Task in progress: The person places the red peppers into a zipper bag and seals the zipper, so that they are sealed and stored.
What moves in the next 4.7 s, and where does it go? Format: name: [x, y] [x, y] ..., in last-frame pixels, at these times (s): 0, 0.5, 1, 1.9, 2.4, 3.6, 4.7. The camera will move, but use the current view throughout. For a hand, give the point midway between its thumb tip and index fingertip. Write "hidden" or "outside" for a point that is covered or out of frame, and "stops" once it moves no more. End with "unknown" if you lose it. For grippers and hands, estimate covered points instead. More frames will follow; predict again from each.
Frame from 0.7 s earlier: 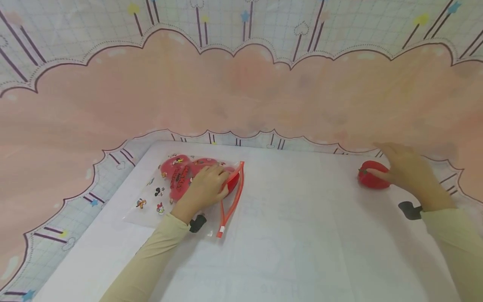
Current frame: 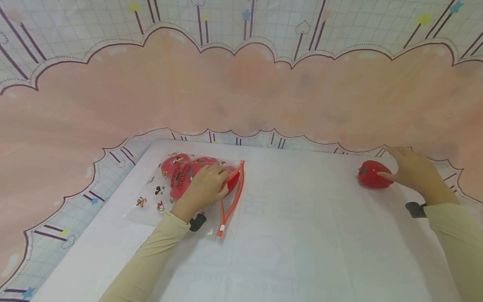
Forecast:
right hand: [377, 163] [377, 169] [374, 170] [373, 176] [376, 176] [374, 177] [370, 174]

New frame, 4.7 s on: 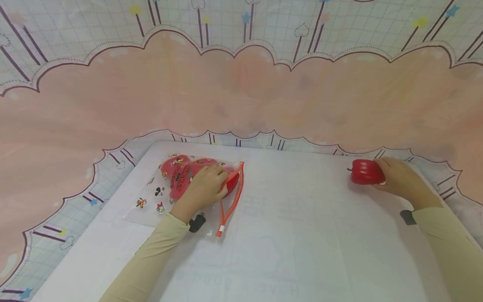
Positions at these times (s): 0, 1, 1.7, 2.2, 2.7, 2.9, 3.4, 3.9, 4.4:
red bell pepper: [368, 172] [345, 169] [320, 174] [297, 179] [276, 186] [268, 187] [255, 188] [248, 189] [243, 188]
right hand: [369, 175] [346, 172] [321, 176] [298, 181] [278, 187] [270, 188] [256, 189] [247, 190] [243, 190]

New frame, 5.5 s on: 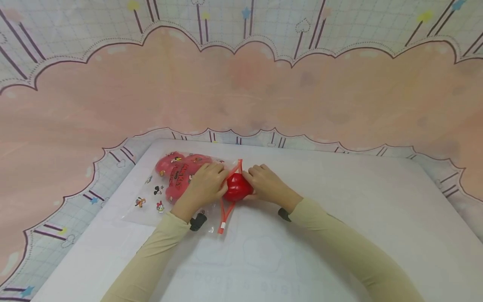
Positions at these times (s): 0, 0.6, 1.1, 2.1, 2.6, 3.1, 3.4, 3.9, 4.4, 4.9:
red bell pepper: [238, 187] [232, 191] [229, 193] [223, 197] [214, 204] [214, 205] hidden hidden hidden hidden
left hand: [223, 179] [222, 177] [220, 177] [220, 177] [218, 179] [219, 184] [220, 188] [223, 189] [220, 195] [220, 197]
right hand: [238, 187] [232, 188] [233, 188] [229, 192] [227, 194] [231, 181] [227, 179] [229, 177] [232, 178] [234, 179]

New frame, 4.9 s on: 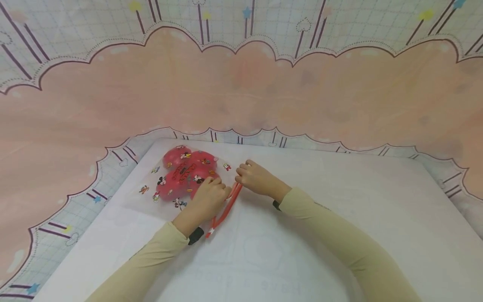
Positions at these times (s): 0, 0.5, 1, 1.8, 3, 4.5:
left hand: [222, 196] [222, 201] [220, 210] [221, 224] [225, 221] [220, 209]
right hand: [235, 179] [238, 178] [239, 178] [243, 175] [235, 201] [226, 207]

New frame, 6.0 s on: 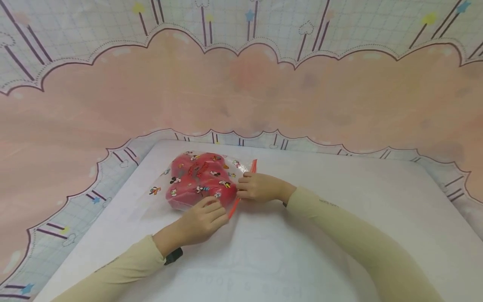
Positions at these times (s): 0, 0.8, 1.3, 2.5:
red bell pepper: [223, 193] [216, 185] [209, 183] [206, 182]
clear cartoon-print zipper bag: [198, 182] [193, 180] [190, 173] [190, 169]
left hand: [224, 219] [217, 219] [203, 217] [201, 213]
right hand: [235, 199] [238, 166] [236, 163] [241, 150]

